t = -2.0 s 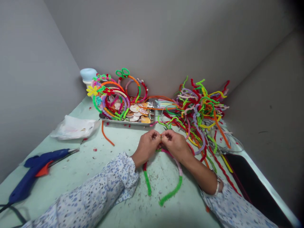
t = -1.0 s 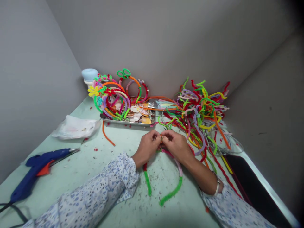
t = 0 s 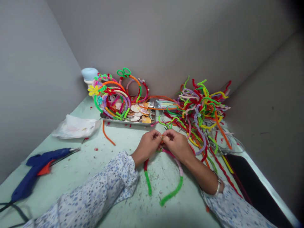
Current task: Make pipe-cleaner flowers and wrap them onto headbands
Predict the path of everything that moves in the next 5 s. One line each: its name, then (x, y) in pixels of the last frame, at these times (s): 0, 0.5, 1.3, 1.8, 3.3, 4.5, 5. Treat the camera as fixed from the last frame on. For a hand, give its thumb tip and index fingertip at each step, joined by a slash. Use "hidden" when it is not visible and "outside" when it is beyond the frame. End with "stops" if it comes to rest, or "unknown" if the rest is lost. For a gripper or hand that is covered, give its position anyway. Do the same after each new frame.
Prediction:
left hand: (162, 137)/(162, 139) (162, 133)/(162, 139) (164, 134)/(163, 136) (162, 133)/(161, 136) (161, 137)/(162, 139) (165, 138)/(163, 131) (163, 133)/(161, 131)
right hand: (165, 137)/(163, 137) (164, 137)/(162, 137) (168, 132)/(164, 132) (165, 134)/(163, 135) (164, 138)/(162, 138) (165, 135)/(162, 137) (166, 132)/(165, 133)

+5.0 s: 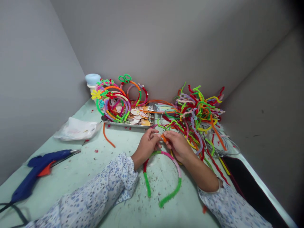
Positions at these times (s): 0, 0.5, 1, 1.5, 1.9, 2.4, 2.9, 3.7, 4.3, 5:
green, pink and red wrapped headband: (164, 153) (164, 153) (164, 153) (164, 153) (164, 153) (165, 153) (170, 144) (174, 145) stops
orange pipe-cleaner flower: (164, 139) (162, 136) (162, 136) (162, 138) (162, 138) (172, 131) (176, 132) (173, 137) (172, 138) (166, 132)
left hand: (161, 135)/(160, 133) (161, 137)/(159, 139) (161, 136)/(160, 139) (162, 138)/(160, 140) (162, 137)/(160, 140) (163, 145)/(158, 145) (161, 145)/(159, 145) (168, 140)/(167, 137) (169, 141)/(171, 140) (165, 136)/(164, 137)
right hand: (164, 134)/(163, 136) (165, 133)/(163, 133) (163, 135)/(161, 133) (165, 134)/(163, 133) (164, 134)/(162, 136) (174, 129)/(174, 129) (174, 130)/(176, 132) (172, 131)/(170, 134) (171, 132)/(170, 134) (166, 136)/(163, 135)

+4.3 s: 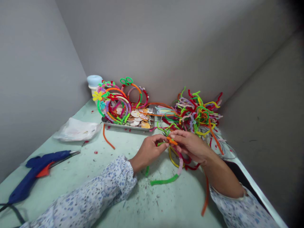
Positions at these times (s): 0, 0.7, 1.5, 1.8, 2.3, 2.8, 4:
orange pipe-cleaner flower: (171, 141) (166, 135) (164, 137) (166, 139) (169, 141) stops
left hand: (168, 144)/(171, 143) (165, 139)/(164, 140) (164, 140)/(165, 138) (167, 143)/(164, 140) (169, 146)/(166, 137) (168, 145)/(170, 135) (169, 145)/(170, 138)
right hand: (171, 136)/(169, 137) (165, 139)/(163, 138) (166, 141)/(164, 139) (168, 141)/(165, 140) (171, 144)/(169, 142) (172, 142)/(170, 143) (168, 142)/(165, 143)

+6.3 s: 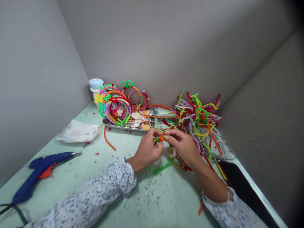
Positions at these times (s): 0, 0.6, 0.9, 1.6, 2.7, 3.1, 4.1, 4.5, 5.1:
left hand: (162, 143)/(161, 136) (161, 137)/(161, 137) (161, 137)/(162, 137) (160, 136)/(162, 135) (161, 143)/(160, 139) (163, 141)/(163, 140) (161, 140)/(161, 142) (163, 141)/(161, 143) (164, 141)/(162, 142)

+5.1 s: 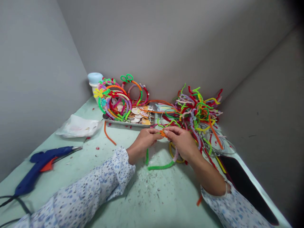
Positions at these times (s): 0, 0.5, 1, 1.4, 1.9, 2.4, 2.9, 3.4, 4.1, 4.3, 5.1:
green, pink and red wrapped headband: (174, 148) (175, 148) (175, 149) (176, 142) (176, 145) (175, 145) (175, 146) (173, 141) (171, 138) (170, 139) (167, 140)
orange pipe-cleaner flower: (163, 134) (163, 133) (163, 133) (164, 131) (163, 131) (162, 129) (164, 129) (168, 130) (169, 135) (168, 135) (164, 138)
left hand: (165, 136)/(163, 136) (165, 134)/(165, 134) (164, 136)/(164, 134) (159, 130)/(161, 131) (160, 132)/(161, 130) (160, 130)/(162, 129) (162, 129)/(162, 126) (166, 132)/(165, 130) (169, 133)/(170, 131) (168, 133)/(170, 133) (168, 134)/(167, 136)
right hand: (165, 131)/(163, 130) (166, 131)/(163, 130) (166, 131)/(164, 130) (169, 129)/(166, 127) (166, 133)/(164, 131) (167, 130)/(164, 127) (166, 130)/(165, 129) (172, 131)/(169, 129) (177, 136)/(173, 136) (175, 135)/(171, 136) (172, 137)/(168, 138)

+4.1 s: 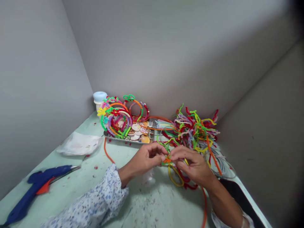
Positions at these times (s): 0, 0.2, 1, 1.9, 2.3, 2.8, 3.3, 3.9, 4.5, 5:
green, pink and red wrapped headband: (169, 164) (168, 164) (165, 166) (165, 167) (169, 156) (171, 158) (172, 162) (173, 162) (170, 165) (171, 164)
orange pipe-cleaner flower: (167, 160) (166, 160) (162, 162) (163, 162) (162, 156) (164, 151) stops
left hand: (167, 158)/(168, 156) (166, 158)/(168, 157) (166, 159)/(165, 160) (163, 161)/(163, 158) (163, 156)/(165, 151) (159, 151)/(164, 147) (162, 154)/(165, 149) (162, 153)/(165, 151) (166, 154)/(166, 154) (166, 154)/(166, 153)
right hand: (175, 161)/(171, 162) (173, 160)/(169, 162) (169, 162)/(165, 163) (169, 162)/(163, 162) (168, 157)/(164, 147) (169, 152)/(166, 149) (168, 152)/(165, 149) (169, 151)/(165, 150) (165, 152)/(165, 151) (166, 152)/(166, 152)

